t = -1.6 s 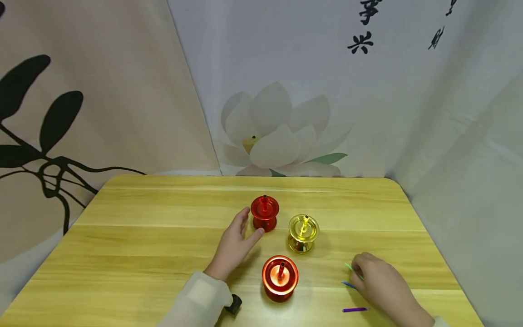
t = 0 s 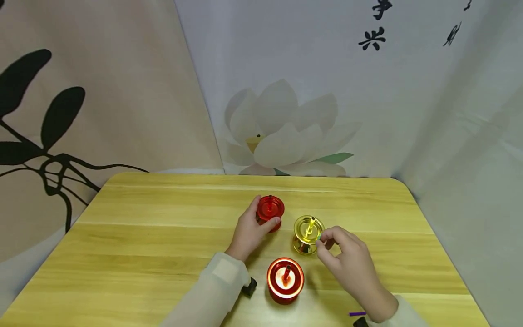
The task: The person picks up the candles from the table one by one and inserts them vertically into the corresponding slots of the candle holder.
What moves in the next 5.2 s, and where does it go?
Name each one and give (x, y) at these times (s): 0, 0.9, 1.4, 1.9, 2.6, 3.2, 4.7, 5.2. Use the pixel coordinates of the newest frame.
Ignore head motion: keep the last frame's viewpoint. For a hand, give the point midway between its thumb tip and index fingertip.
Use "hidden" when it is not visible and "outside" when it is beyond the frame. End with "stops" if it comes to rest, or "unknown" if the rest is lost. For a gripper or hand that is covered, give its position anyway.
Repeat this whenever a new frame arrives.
green candle: (319, 239) (289, 215) (281, 197) (275, 191) (270, 191) stops
left hand: (264, 206) (264, 206) (264, 206) (266, 207) (268, 207) (266, 206) (268, 221) (268, 229)
right hand: (315, 243) (286, 222) (276, 203) (271, 194) (267, 193) (275, 197) (320, 215) (330, 232)

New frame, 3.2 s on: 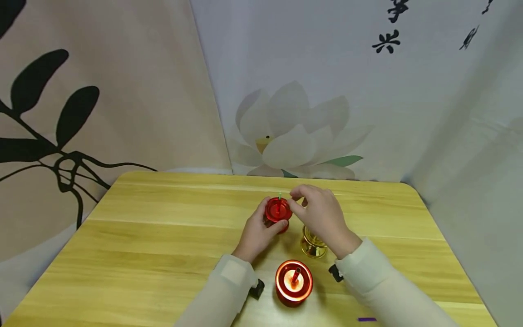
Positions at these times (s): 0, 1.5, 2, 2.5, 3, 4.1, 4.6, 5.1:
blue candle: hidden (371, 296) (371, 296) (371, 296) (366, 292) (348, 253) (342, 235) (335, 223)
left hand: (274, 208) (277, 223) (277, 230) (283, 234) (291, 233) (297, 230) stops
right hand: (285, 198) (330, 218) (340, 236) (349, 270) (369, 294) (342, 258) (333, 240) (327, 229)

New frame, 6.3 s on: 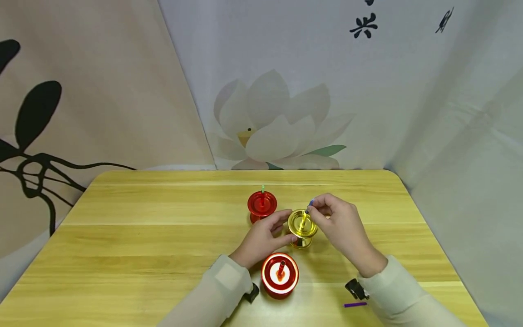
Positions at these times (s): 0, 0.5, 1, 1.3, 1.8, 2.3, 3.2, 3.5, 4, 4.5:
purple candle: (355, 304) (355, 304) (355, 304) (355, 304) (355, 304) (355, 304) (352, 307) (350, 303) (341, 285) (331, 279)
right hand: (305, 208) (303, 210) (307, 214) (312, 226) (328, 261) (348, 297) (352, 308) (350, 306) (336, 289) (327, 281)

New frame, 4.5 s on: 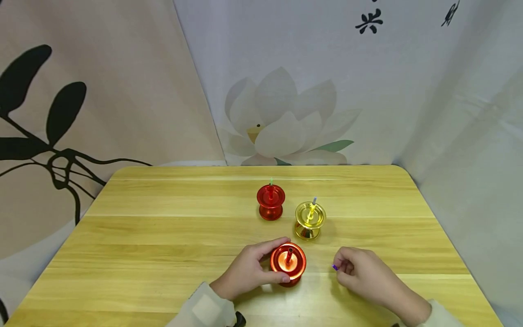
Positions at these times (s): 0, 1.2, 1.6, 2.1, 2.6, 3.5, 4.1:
purple candle: (336, 267) (316, 249) (306, 245) (298, 241) (293, 240) stops
right hand: (333, 271) (310, 253) (303, 248) (297, 242) (292, 241) (288, 245) (288, 248)

